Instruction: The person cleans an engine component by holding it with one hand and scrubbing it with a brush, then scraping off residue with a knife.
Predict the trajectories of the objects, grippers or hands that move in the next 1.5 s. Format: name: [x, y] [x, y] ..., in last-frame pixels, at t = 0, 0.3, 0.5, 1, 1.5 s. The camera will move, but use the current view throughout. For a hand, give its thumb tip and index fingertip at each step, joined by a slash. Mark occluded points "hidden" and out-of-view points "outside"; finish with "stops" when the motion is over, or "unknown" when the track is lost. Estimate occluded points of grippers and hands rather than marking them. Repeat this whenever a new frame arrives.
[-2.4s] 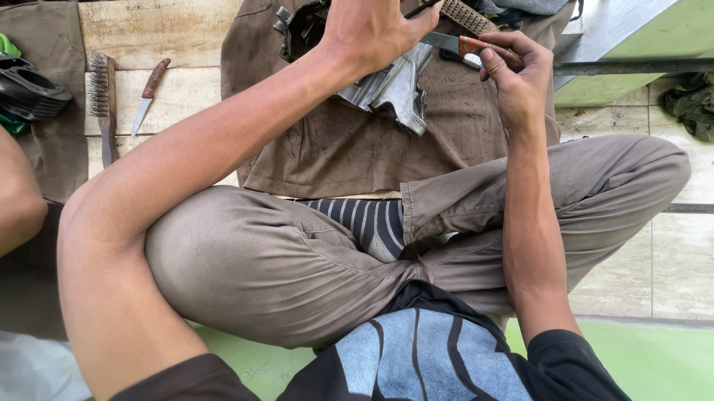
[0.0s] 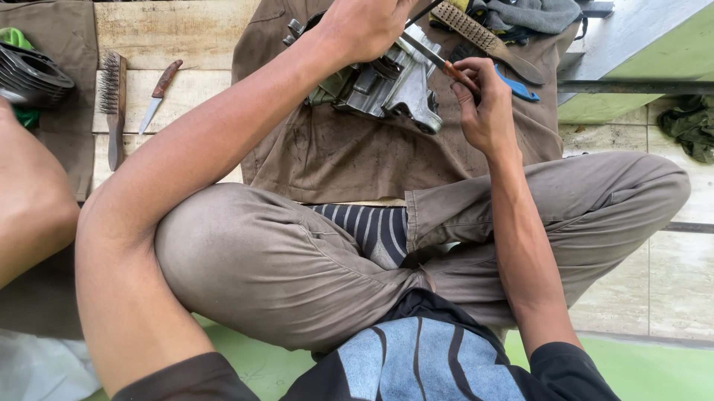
left hand: outside/[409, 2] outside outside [400, 3]/[402, 4] outside

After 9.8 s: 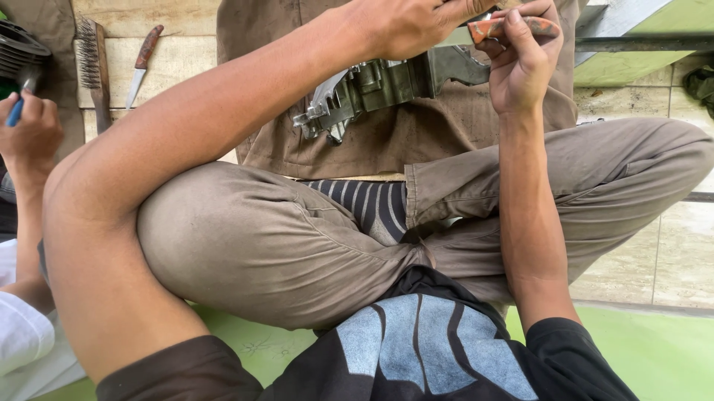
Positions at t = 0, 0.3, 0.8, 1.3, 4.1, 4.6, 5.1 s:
metal engine crankcase with long studs: hidden hidden [406, 80] [391, 78] hidden hidden [393, 68]
knife with worn orange handle: [476, 32] [475, 32] [484, 43] [470, 39] [463, 40] [459, 22] [459, 35]
right hand: [515, 13]/[518, 16] [512, 15]/[516, 17] [516, 24]/[522, 22] [506, 26]/[513, 20] [500, 34]/[502, 31] [493, 9]/[497, 8] [494, 26]/[497, 23]

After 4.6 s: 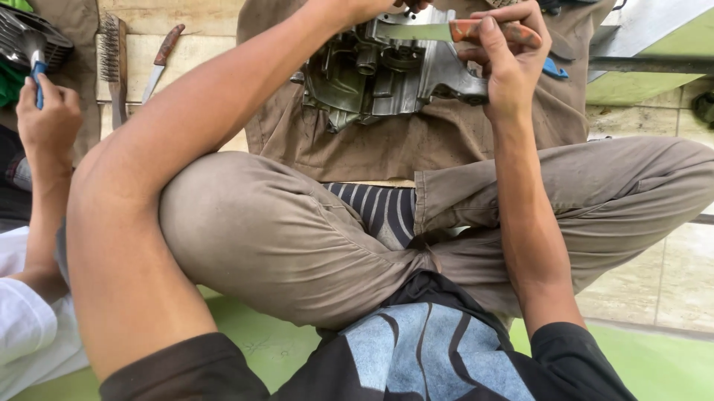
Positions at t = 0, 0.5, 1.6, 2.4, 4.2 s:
knife with worn orange handle: [456, 30] [456, 42] [461, 43] stops
right hand: [489, 18]/[493, 17] [490, 35]/[493, 32] [494, 38]/[499, 36] stops

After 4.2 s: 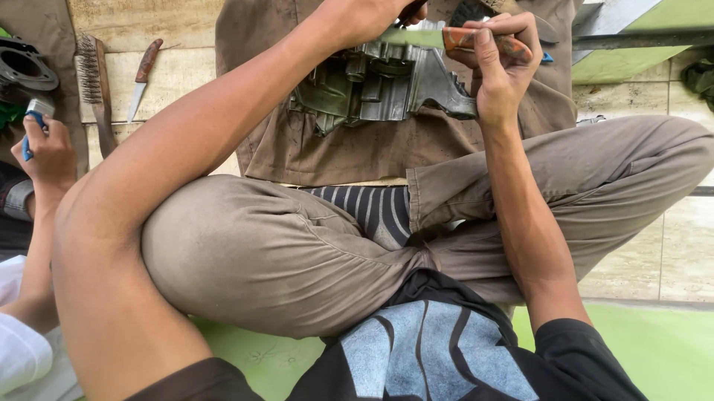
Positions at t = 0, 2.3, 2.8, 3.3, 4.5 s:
right hand: [482, 31]/[487, 34] [480, 40]/[483, 40] [483, 38]/[483, 38] [483, 38]/[484, 39] [467, 45]/[469, 40]

